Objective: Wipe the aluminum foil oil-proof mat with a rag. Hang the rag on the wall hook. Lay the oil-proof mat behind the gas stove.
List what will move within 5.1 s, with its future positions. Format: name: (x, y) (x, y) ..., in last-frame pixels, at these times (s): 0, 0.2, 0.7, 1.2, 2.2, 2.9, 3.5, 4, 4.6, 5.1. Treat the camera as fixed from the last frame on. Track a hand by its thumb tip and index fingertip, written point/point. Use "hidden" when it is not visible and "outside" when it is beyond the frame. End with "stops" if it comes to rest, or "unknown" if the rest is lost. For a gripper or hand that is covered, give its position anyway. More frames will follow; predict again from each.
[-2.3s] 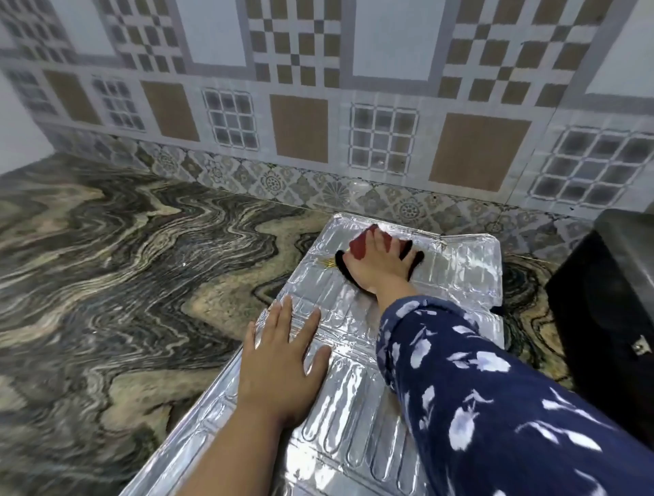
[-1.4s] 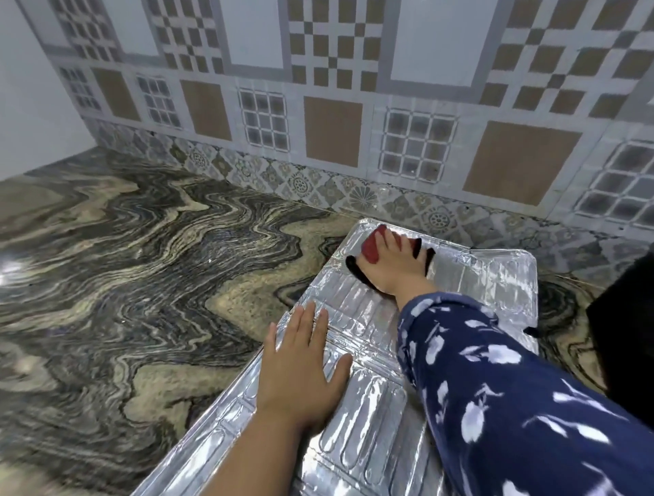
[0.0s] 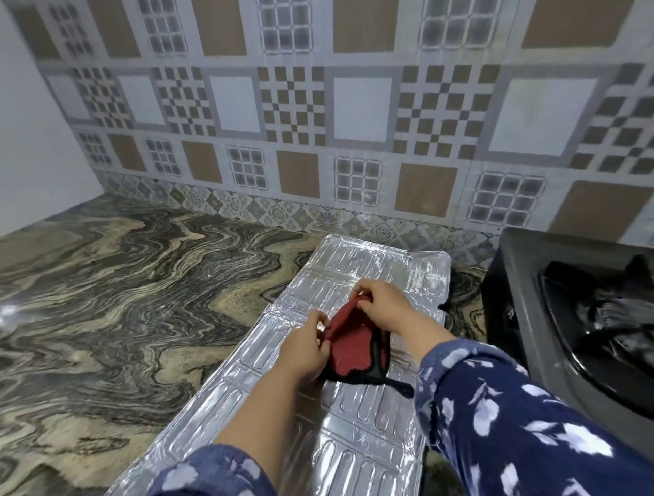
red rag with black trim: (355, 346) (361, 325) (487, 155) outside outside stops
aluminum foil oil-proof mat: (322, 399) (322, 399) (322, 399) (322, 399) (322, 399) (322, 399) outside outside outside (18, 431)
left hand: (328, 342)/(330, 325) (332, 313)/(335, 305) (448, 92)/(481, 96) outside (442, 88)/(448, 80) (126, 456)/(155, 426) outside/(120, 455) outside outside outside
right hand: (360, 301)/(348, 298) (387, 290)/(378, 281) (549, 90)/(527, 81) outside (516, 83)/(508, 49) (211, 414)/(200, 412) (155, 427)/(154, 426) (48, 350)/(30, 357) (35, 293)/(23, 296) (39, 229)/(17, 232)

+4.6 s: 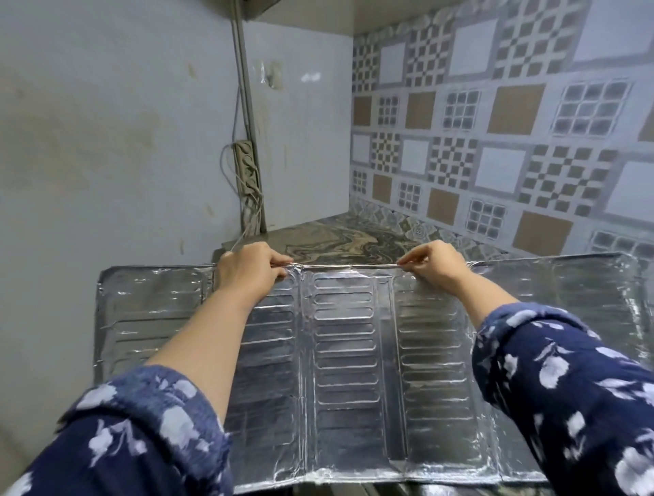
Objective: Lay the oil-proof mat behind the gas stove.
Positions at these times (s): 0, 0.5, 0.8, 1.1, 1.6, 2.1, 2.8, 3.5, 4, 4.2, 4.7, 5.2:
aluminum foil oil-proof mat: (386, 373) (407, 332) (410, 327) (404, 317) (483, 219) outside outside outside outside outside outside outside
left hand: (291, 264)/(289, 255) (315, 232)/(318, 228) (311, 225)/(323, 226) (321, 219)/(323, 218) (392, 133)/(382, 136) outside outside outside outside outside outside outside
right hand: (400, 267)/(397, 267) (430, 235)/(422, 234) (485, 242)/(469, 237) (486, 232)/(465, 228) (617, 127)/(588, 121) outside outside outside outside outside outside outside

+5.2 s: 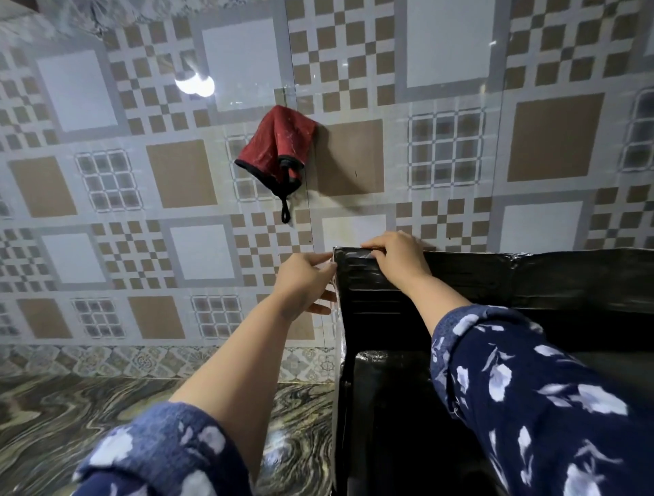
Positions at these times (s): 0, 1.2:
left hand: (338, 259)/(335, 249) (327, 270)/(311, 254)

